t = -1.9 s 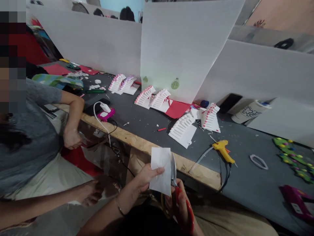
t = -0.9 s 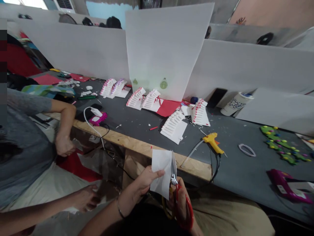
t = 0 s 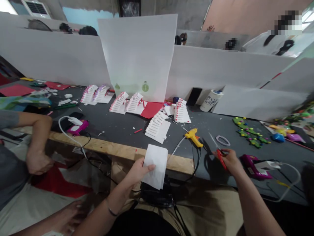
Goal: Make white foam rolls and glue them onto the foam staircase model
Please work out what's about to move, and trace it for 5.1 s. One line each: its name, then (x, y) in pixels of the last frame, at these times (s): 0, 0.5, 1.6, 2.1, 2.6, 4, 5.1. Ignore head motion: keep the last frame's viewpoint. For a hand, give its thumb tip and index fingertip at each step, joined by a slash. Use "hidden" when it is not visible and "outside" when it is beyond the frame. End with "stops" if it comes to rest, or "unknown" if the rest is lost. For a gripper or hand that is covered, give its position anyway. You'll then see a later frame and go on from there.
white foam strip: (155, 167) (152, 153) (165, 145) (170, 147) (163, 163) (156, 148) (154, 153)
wide white foam rectangle: hidden hidden hidden hidden (164, 146) (181, 135) (183, 136)
yellow glue gun: (193, 137) (193, 136) (207, 137) stops
left hand: (157, 166)/(155, 163) (151, 150)/(150, 147) (165, 141)/(165, 139) (166, 150)/(167, 151) (152, 160)/(157, 160) (142, 151)/(148, 149) (141, 153)/(139, 156)
right hand: (211, 150)/(221, 148) (204, 145)/(197, 140) unknown

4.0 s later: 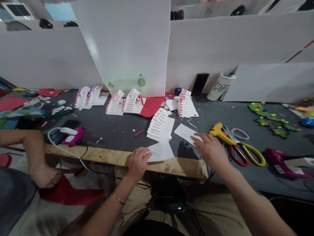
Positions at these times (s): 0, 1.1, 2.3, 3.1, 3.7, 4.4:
white foam strip: (160, 152) (159, 157) (158, 157) (183, 166) (193, 176) (184, 171)
left hand: (145, 157)/(152, 154) (144, 159)/(143, 162) (144, 158)/(147, 151) (187, 174)/(184, 176) (205, 187)/(201, 183) (193, 161)/(191, 160)
right hand: (194, 144)/(190, 140) (172, 156)/(176, 162) (173, 156)/(174, 157) (190, 161)/(187, 166) (202, 170)/(199, 173) (191, 178)/(187, 182)

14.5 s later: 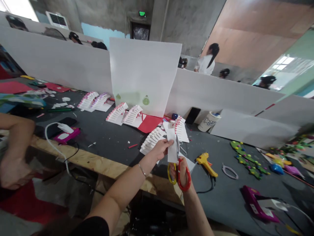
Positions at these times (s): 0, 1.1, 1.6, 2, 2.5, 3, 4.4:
white foam strip: (172, 146) (168, 148) (168, 148) (168, 149) (168, 150) stops
right hand: (183, 160)/(177, 164) (177, 161)/(173, 163) (176, 161)/(175, 164) (176, 161)/(176, 164) (176, 161)/(175, 164) (176, 160)/(175, 164) (178, 159)/(176, 162)

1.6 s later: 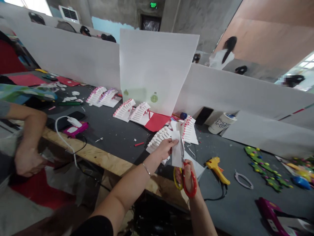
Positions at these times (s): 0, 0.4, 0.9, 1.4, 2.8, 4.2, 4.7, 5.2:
red and yellow handled scissors: (184, 167) (184, 168) (183, 166) (183, 166) (186, 165) (236, 184) (232, 179) (236, 187)
white foam strip: (177, 149) (177, 149) (177, 151) (176, 152) (177, 152) (169, 149) (167, 150) (162, 156)
white foam strip: hidden hidden hidden hidden hidden (175, 156) (175, 154) (186, 153)
left hand: (180, 141)/(179, 143) (181, 141)/(179, 144) (180, 143)/(179, 145) (181, 144)/(180, 146) (183, 146)/(182, 148) (173, 140)/(169, 141) (174, 143)/(172, 143) (166, 146)/(165, 145)
right hand: (185, 164)/(184, 166) (185, 164)/(184, 166) (185, 163)/(183, 166) (185, 162)/(183, 166) (187, 161)/(185, 164) (227, 181)/(236, 184) (219, 174)/(222, 174) (189, 152)/(190, 154)

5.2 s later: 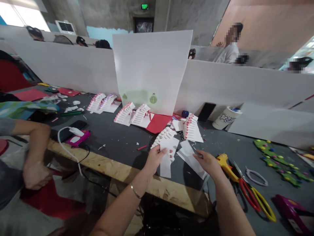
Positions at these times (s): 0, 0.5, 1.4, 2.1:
white foam strip: (165, 159) (166, 166) (164, 172) (164, 171)
white foam strip: (191, 153) (197, 160) stops
left hand: (169, 148)/(169, 148) (166, 152)/(167, 152) (151, 173)/(152, 175) (151, 168)/(148, 172)
right hand: (194, 153)/(196, 154) (181, 162)/(179, 168) (178, 179)/(176, 180) (179, 174)/(180, 177)

